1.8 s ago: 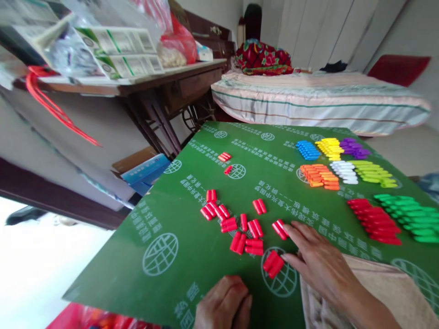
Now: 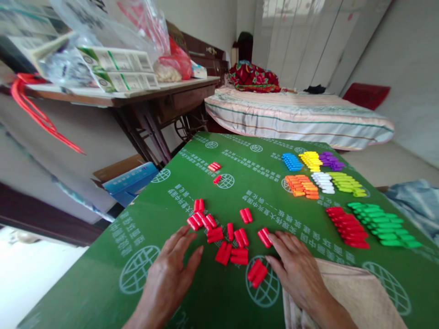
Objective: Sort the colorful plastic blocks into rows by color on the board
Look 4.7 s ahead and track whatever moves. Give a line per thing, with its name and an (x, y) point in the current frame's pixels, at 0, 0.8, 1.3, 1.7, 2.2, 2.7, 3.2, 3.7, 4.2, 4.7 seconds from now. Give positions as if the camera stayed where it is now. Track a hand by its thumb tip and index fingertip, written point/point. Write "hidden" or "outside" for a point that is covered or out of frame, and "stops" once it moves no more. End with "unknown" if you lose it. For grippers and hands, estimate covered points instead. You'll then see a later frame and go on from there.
red double-cylinder block: (241, 239) (241, 239) (241, 239) (241, 239) (241, 239) (254, 241) (241, 240) (254, 247) (306, 216) (309, 210)
red double-cylinder block: (210, 222) (211, 220) (217, 223) (218, 224) (219, 226) hidden hidden hidden hidden hidden
red double-cylinder block: (215, 235) (215, 234) (220, 237) (222, 239) (222, 242) hidden hidden hidden hidden hidden
red double-cylinder block: (195, 222) (200, 220) (206, 224) (208, 223) (206, 224) (216, 226) (227, 230) (223, 235) (226, 234) (229, 233)
left hand: (202, 250)/(198, 235) (205, 227)/(202, 211) (208, 227)/(209, 214) (208, 227)/(211, 214) (208, 229)/(212, 214) (244, 245)/(250, 229) (229, 237)/(232, 223) (249, 259)/(254, 228) (240, 255)/(243, 232) (230, 251)/(233, 233)
right hand: (271, 254)/(267, 235) (272, 251)/(266, 234) (272, 250)/(266, 232) (272, 252)/(267, 234) (271, 255)/(268, 238) (255, 245)/(251, 231) (255, 248)/(251, 238) (261, 257)/(252, 237) (306, 222)/(313, 219) (307, 215)/(316, 218)

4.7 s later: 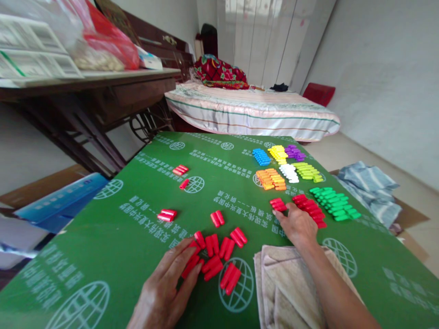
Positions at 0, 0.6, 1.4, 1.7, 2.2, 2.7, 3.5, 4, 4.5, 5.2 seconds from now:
red double-cylinder block: (200, 239) (200, 239) (200, 239) (200, 239) (200, 239) (198, 243) (283, 212) stops
red double-cylinder block: (239, 238) (239, 238) (239, 238) (239, 238) (239, 238) (239, 238) (239, 238) (239, 238) (239, 238) (270, 229)
left hand: (198, 269)/(200, 247) (192, 267)/(193, 249) (193, 265)/(192, 252) (195, 266)/(192, 252) (193, 266)/(192, 253) (191, 263)/(190, 251) stops
right hand: (277, 210)/(286, 211) (277, 207)/(287, 209) (238, 251)/(234, 247) (231, 261)/(230, 253) (227, 255)/(229, 250) (204, 246)/(201, 246) (280, 214)/(291, 221) (280, 211)/(291, 217) (268, 227)/(269, 215) (267, 233)/(273, 226)

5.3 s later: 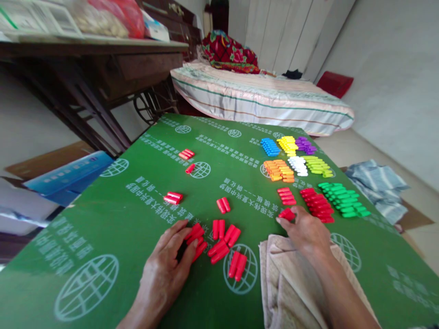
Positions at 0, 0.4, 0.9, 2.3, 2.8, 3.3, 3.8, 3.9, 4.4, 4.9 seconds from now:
red double-cylinder block: (232, 235) (232, 235) (232, 235) (232, 236) (234, 233) (300, 223) stops
right hand: (281, 217)/(290, 213) (286, 209)/(299, 210) (287, 208)/(300, 208) (235, 243)/(238, 236) (236, 240)/(239, 235) (300, 227)/(303, 227) (297, 222)/(303, 221) (296, 222)/(303, 220) (297, 222)/(305, 218) (245, 232)/(245, 222)

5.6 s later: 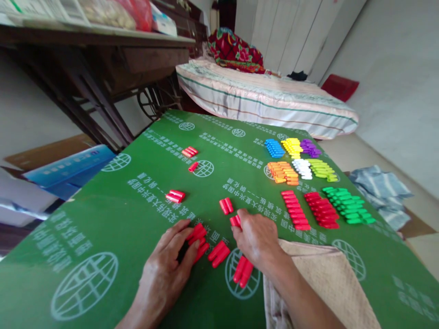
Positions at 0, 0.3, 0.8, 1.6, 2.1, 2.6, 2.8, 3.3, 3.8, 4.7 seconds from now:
red double-cylinder block: (236, 221) (263, 207) (275, 199) stops
red double-cylinder block: (226, 206) (226, 206) (226, 206) (226, 206) (226, 206) (226, 206) (226, 206) (240, 212) (277, 211) (277, 207)
right hand: (236, 225)/(239, 221) (268, 211)/(258, 203) (280, 203)/(271, 194) (281, 201)/(273, 196) (280, 202)/(273, 193) (278, 201)/(273, 191) (252, 202)/(255, 197) (244, 216)/(244, 215) (281, 216)/(277, 205) (275, 210)/(281, 210)

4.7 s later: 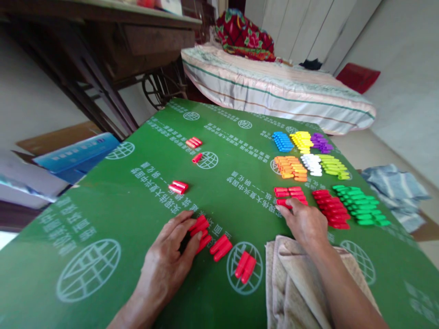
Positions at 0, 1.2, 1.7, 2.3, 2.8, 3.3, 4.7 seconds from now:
red double-cylinder block: (221, 248) (221, 248) (221, 248) (222, 249) (237, 224) (275, 224) (287, 211)
right hand: (280, 206)/(286, 206) (279, 203)/(287, 204) (279, 203)/(288, 202) (225, 252)/(237, 250) (249, 239)/(235, 228) (286, 229)/(276, 218) (283, 216)/(289, 214)

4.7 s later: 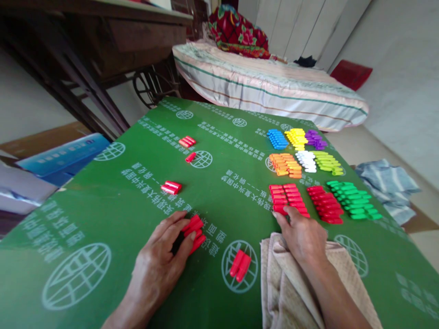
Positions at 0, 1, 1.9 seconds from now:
red double-cylinder block: (240, 266) (240, 266) (237, 275)
right hand: (278, 213)/(284, 212) (275, 216)/(282, 216) (242, 280)/(237, 271)

